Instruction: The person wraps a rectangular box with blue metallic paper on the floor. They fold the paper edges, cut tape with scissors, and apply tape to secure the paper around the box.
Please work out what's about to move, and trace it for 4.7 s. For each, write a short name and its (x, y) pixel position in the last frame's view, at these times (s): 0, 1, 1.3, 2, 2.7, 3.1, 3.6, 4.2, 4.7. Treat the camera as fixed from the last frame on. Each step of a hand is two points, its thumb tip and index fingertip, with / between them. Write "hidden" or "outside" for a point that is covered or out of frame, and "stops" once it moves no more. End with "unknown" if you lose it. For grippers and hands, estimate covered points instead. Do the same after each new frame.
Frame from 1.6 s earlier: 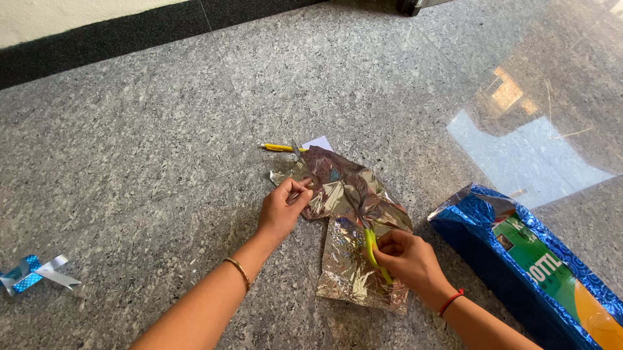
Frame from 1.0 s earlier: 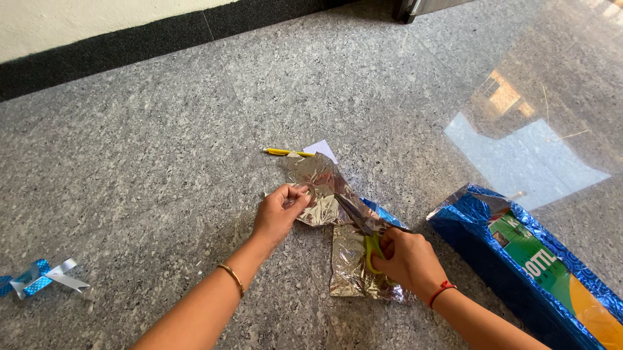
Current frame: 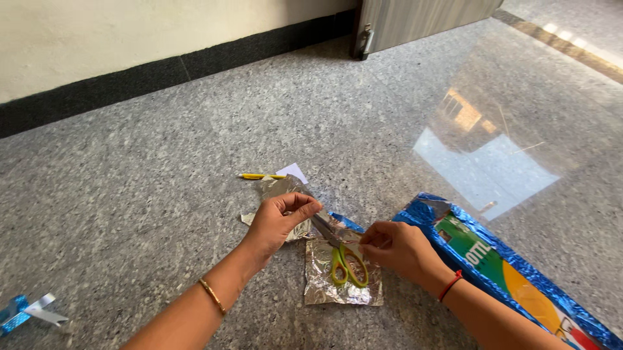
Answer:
left hand: (317, 207)/(318, 208) (426, 216)/(416, 217) (464, 223)/(451, 225) (549, 243)/(535, 245) (592, 286)/(576, 285) (599, 297)/(584, 297) (606, 306)/(589, 301) outside outside
right hand: (364, 250)/(367, 245) (487, 276)/(479, 267) (521, 282)/(509, 268) (607, 316)/(593, 292) outside/(617, 314) outside outside outside outside

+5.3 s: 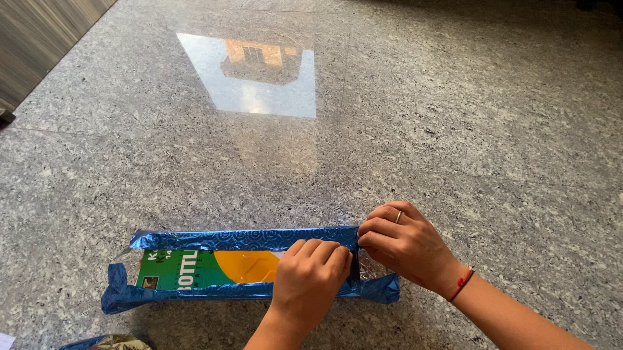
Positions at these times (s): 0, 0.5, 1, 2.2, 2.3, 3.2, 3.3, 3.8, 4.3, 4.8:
left hand: (349, 255)/(341, 258) (350, 255)/(340, 261) (343, 262)/(341, 264) (362, 286)/(342, 249) (363, 285)/(342, 247) (295, 267)/(275, 233) (283, 269)/(266, 236) (216, 286)/(204, 259) (132, 317)/(125, 300) outside
right hand: (360, 251)/(362, 243) (363, 249)/(365, 243) (363, 250)/(365, 243) (366, 252)/(370, 245) (365, 253)/(370, 245) (388, 235)/(387, 230) (379, 235)/(380, 228) (311, 252)/(306, 235) (222, 284)/(211, 264) (126, 334)/(109, 318)

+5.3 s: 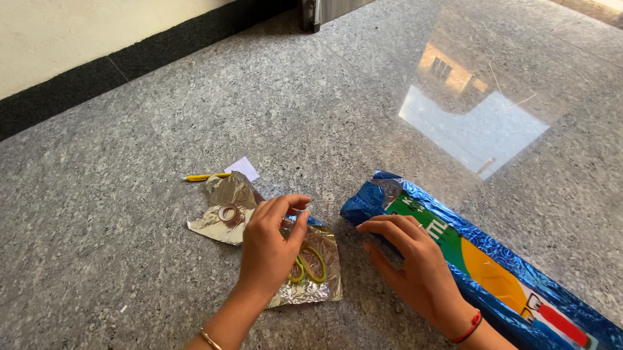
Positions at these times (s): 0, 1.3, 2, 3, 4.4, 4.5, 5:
yellow-green handled scissors: (305, 261) (305, 261) (305, 261) (305, 261) (292, 246) (291, 246) (296, 241)
small tape roll: (229, 214) (221, 212) (219, 213) (193, 255) hidden hidden (189, 273)
left hand: (307, 214)/(307, 203) (229, 219)/(218, 201) (227, 222)/(216, 206) (203, 266)/(190, 248) (225, 260)/(210, 245) (229, 258)/(214, 244) (246, 264)/(238, 250)
right hand: (367, 248)/(362, 229) (306, 249)/(303, 234) (299, 253)/(296, 237) (300, 259)/(295, 239) (290, 268)/(297, 255) (286, 267)/(295, 255) (284, 271)/(303, 263)

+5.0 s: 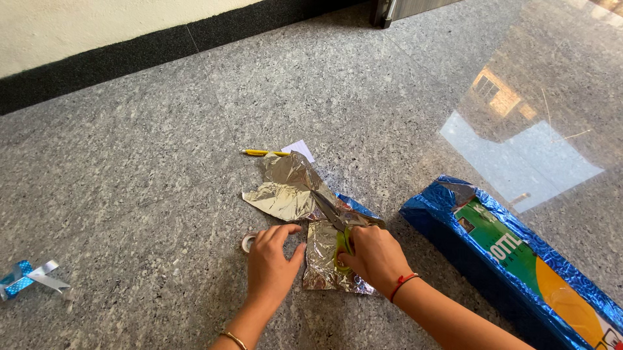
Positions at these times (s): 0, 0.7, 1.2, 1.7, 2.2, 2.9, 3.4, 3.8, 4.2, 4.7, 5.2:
yellow-green handled scissors: (345, 231) (345, 237) (356, 248) (384, 253) (406, 253) (378, 256) (350, 261) (342, 251) (340, 247) (350, 245) (350, 245)
loose blue and silver foil sheet: (318, 218) (319, 222) (317, 217) (322, 219) (325, 219) (301, 188) (280, 171) (275, 156) (284, 160) (302, 165) (346, 167)
left hand: (304, 244)/(298, 230) (300, 246)/(294, 232) (281, 211)/(236, 169) (315, 198)/(313, 163) (298, 177)/(299, 175) (235, 105)/(232, 104) (211, 71)/(208, 71) (212, 49)/(209, 58) (235, 47)/(227, 54) (275, 37)/(271, 41) (356, 9)/(353, 8)
right hand: (340, 258)/(360, 253) (347, 257)/(356, 250) (362, 267)/(369, 259) (389, 275)/(393, 261) (410, 277)/(413, 260) (382, 278)/(388, 262) (353, 277)/(361, 269) (347, 267)/(358, 261) (348, 263)/(354, 256) (358, 232)/(349, 234) (369, 221)/(350, 223)

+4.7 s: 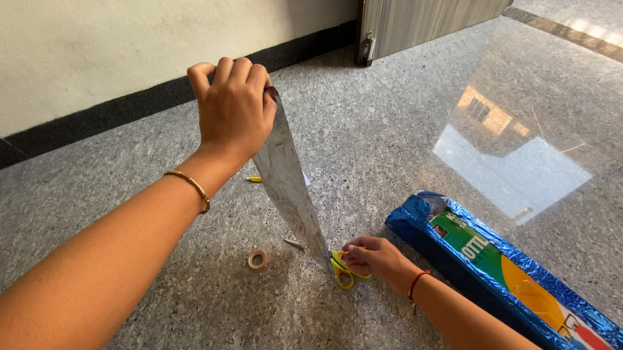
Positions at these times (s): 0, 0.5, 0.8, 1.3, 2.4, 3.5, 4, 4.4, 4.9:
loose blue and silver foil sheet: (291, 185) (323, 183) (353, 190) (386, 184) (413, 182) (448, 242) (459, 252) (469, 260) (481, 264)
left hand: (266, 88)/(263, 91) (323, 68)/(319, 68) (362, 54)/(360, 49) (400, 29)/(396, 30) (353, 76)/(354, 76) (357, 168)/(376, 165) (484, 217)/(494, 195) (518, 242)/(515, 230) (524, 243)/(518, 235)
right hand: (350, 247)/(343, 250) (356, 234)/(341, 238) (366, 231)/(341, 236) (381, 233)/(353, 234) (478, 210)/(453, 203) (530, 247)/(514, 250) (533, 254)/(519, 258) (546, 258)/(530, 266) (588, 284)/(570, 285)

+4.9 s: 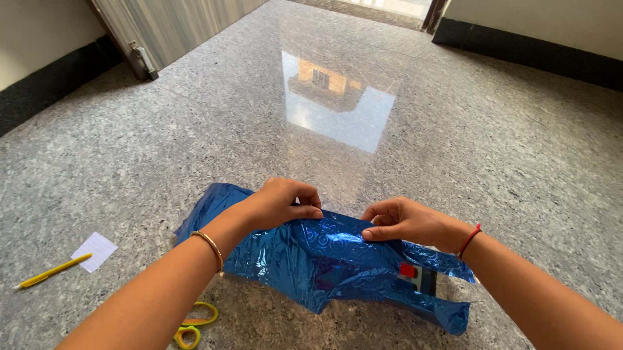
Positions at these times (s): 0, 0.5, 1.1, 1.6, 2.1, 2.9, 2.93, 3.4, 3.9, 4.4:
loose blue and silver foil sheet: (299, 253) (321, 258) (333, 266) (351, 263) (352, 265) (326, 246) (326, 247) (323, 249) (333, 269) (329, 267)
left hand: (319, 217)/(316, 210) (334, 214)/(333, 210) (358, 223)/(355, 223) (380, 226)/(376, 234) (378, 222)/(374, 234) (353, 203)/(349, 217) (352, 203)/(349, 216) (349, 204)/(347, 216) (356, 216)/(356, 220) (361, 223)/(358, 224)
right hand: (363, 235)/(360, 238) (395, 228)/(382, 230) (424, 246)/(397, 244) (454, 264)/(413, 253) (449, 260)/(413, 251) (396, 264)/(377, 251) (393, 267)/(376, 256) (396, 260)/(373, 274) (432, 340)/(416, 319) (447, 227)/(438, 254)

